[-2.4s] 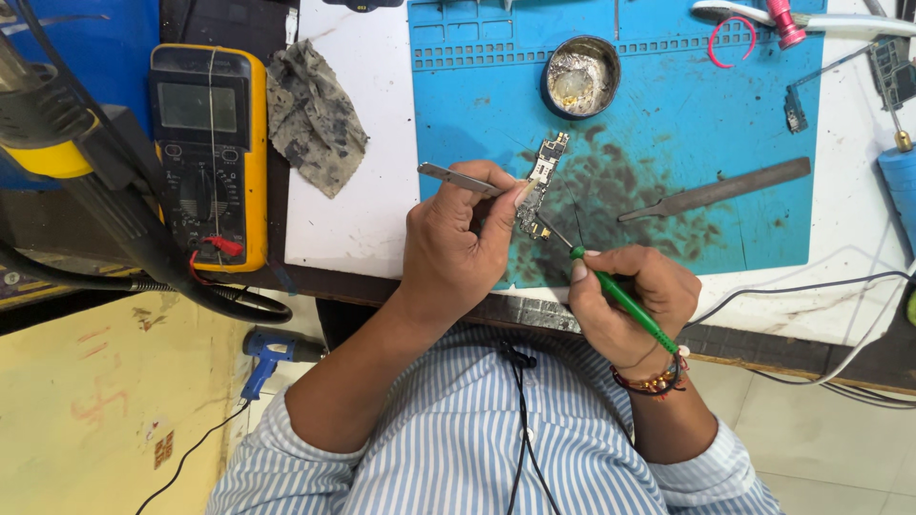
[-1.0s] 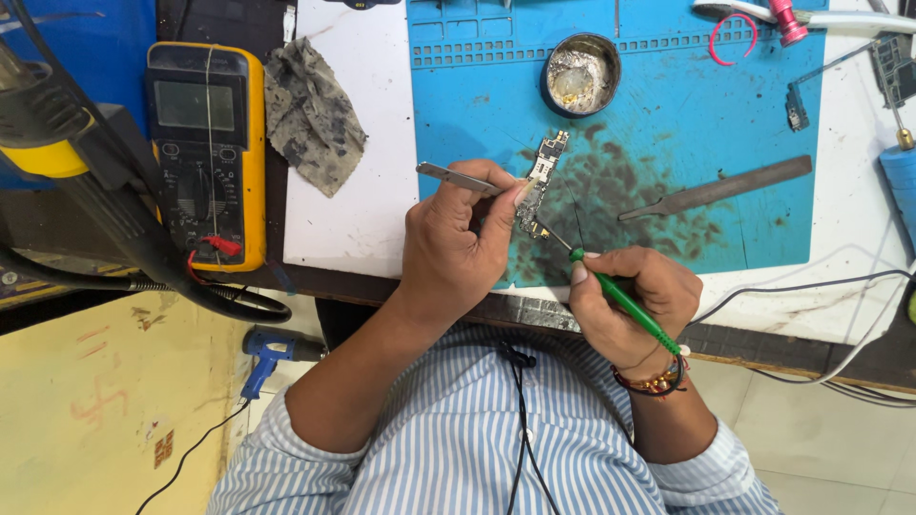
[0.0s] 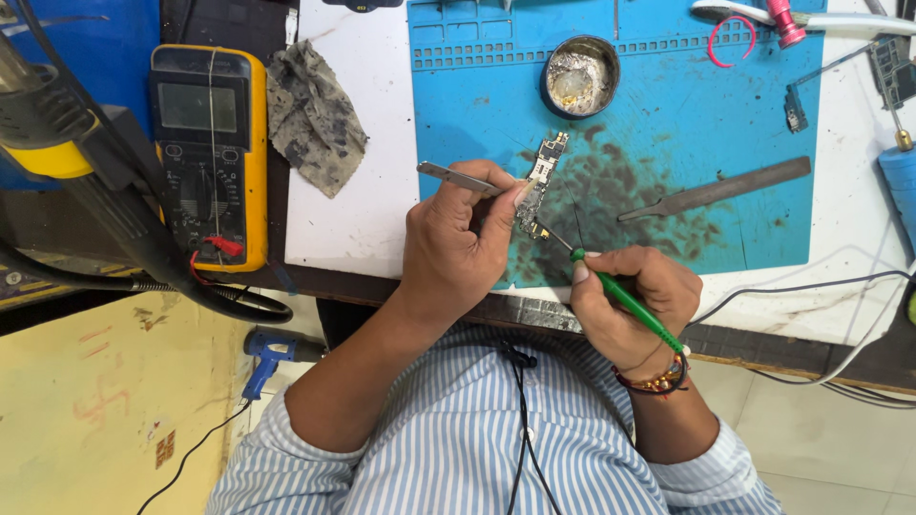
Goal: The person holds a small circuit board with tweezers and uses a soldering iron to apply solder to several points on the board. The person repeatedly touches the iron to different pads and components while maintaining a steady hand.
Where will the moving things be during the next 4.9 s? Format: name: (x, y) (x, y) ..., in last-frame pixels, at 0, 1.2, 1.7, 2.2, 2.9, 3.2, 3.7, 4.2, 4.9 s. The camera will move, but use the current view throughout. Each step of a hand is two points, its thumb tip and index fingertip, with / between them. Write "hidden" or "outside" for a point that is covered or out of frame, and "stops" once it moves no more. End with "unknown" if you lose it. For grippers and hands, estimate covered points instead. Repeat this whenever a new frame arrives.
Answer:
green soldering iron: (608, 285) (608, 281) (608, 283) (606, 285) (607, 280) (609, 273) (607, 266) stops
right hand: (584, 263)/(597, 263) (586, 261)/(598, 260) (585, 263)/(595, 264) (584, 265)/(595, 262) (584, 261)/(597, 260) (584, 253)/(598, 255) (587, 245)/(601, 240) stops

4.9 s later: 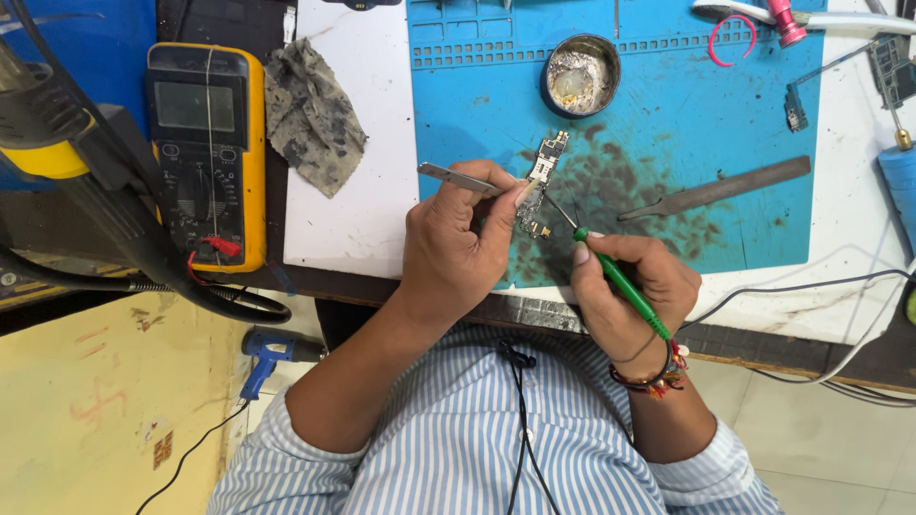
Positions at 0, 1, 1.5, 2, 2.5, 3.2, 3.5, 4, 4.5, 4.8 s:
green soldering iron: (605, 265) (606, 264) (606, 263) (606, 262) (606, 263) (605, 263) (606, 264) (608, 265) (604, 261) (600, 243)
metal tweezers: (474, 183) (473, 183) (473, 182) (474, 183) (475, 183) (474, 184) (474, 184) (476, 185) (451, 113) (432, 128)
left hand: (519, 191)/(510, 184) (521, 190)/(510, 184) (521, 189)/(509, 183) (521, 190)/(510, 184) (521, 190)/(510, 184) (521, 190)/(509, 184) (521, 190)/(510, 184) (522, 192)/(509, 184) (469, 161)/(453, 137) (449, 169)/(425, 139)
right hand: (585, 246)/(598, 239) (584, 245)/(597, 238) (587, 245)/(598, 241) (587, 243)/(597, 237) (587, 245)/(597, 239) (586, 244)/(597, 238) (588, 245)/(600, 238) (586, 245)/(596, 240) (585, 243)/(598, 233) (582, 226)/(595, 213)

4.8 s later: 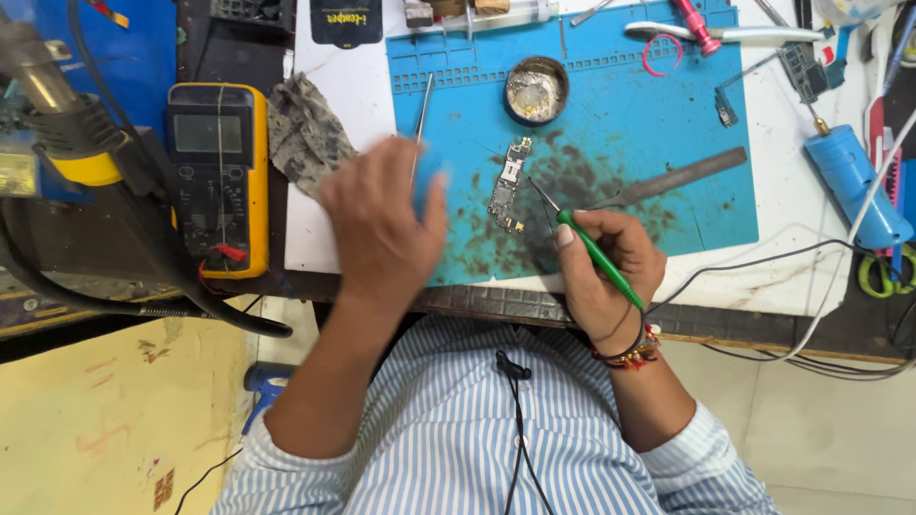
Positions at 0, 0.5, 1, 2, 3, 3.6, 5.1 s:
green soldering iron: (587, 245) (603, 261) (587, 284) stops
small circuit board: (507, 183) (515, 199) stops
left hand: (443, 176)/(421, 149) (504, 256)/(494, 202) (501, 256)/(489, 233) (502, 251)/(492, 231) stops
right hand: (569, 229)/(581, 216) (581, 248)/(592, 238) (565, 265)/(578, 263) stops

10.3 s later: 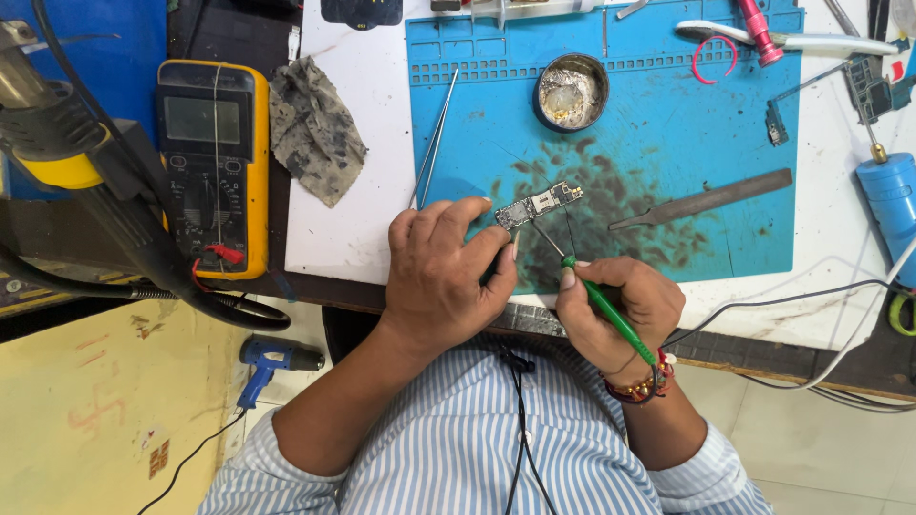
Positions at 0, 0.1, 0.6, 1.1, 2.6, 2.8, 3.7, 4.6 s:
green soldering iron: (594, 292) (594, 291) (593, 291) (594, 290) (644, 279) (643, 279) (650, 279) (624, 287)
left hand: (510, 254)/(500, 238) (511, 254)/(500, 238) (511, 255)/(500, 239) (511, 253)/(500, 237) (547, 90)/(568, 78) (547, 86)/(539, 78) (567, 89)/(562, 79) (566, 288)/(577, 249)
right hand: (571, 271)/(586, 270) (572, 270)/(586, 270) (570, 272)/(583, 269) (571, 271)/(583, 268) (630, 267)/(650, 259) (626, 265)/(645, 257) (634, 265)/(649, 245) (579, 277)/(608, 275)

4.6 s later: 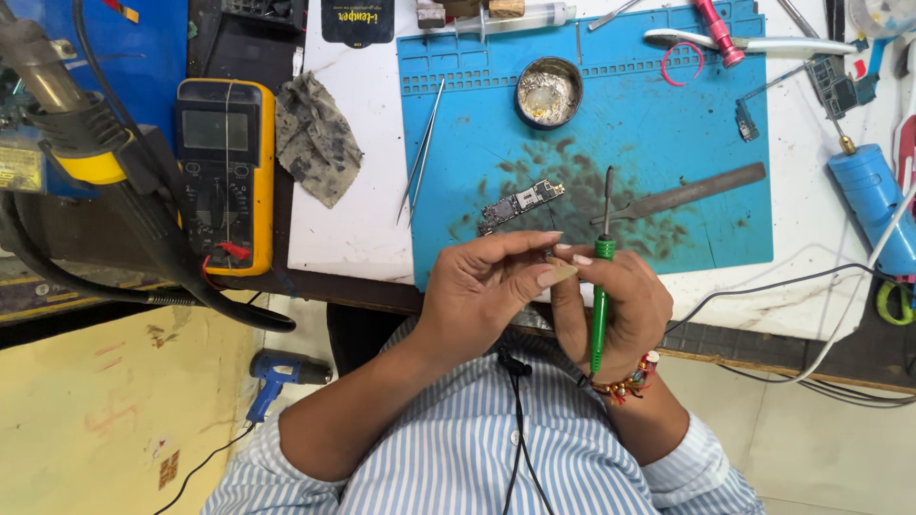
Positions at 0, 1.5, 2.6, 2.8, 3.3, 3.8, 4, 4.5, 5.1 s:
green soldering iron: (603, 272) (587, 285) (580, 280) stops
left hand: (548, 276)/(558, 238) (507, 244)/(506, 227) stops
right hand: (561, 265)/(585, 260) (562, 264)/(577, 259) (554, 260)/(569, 257) stops

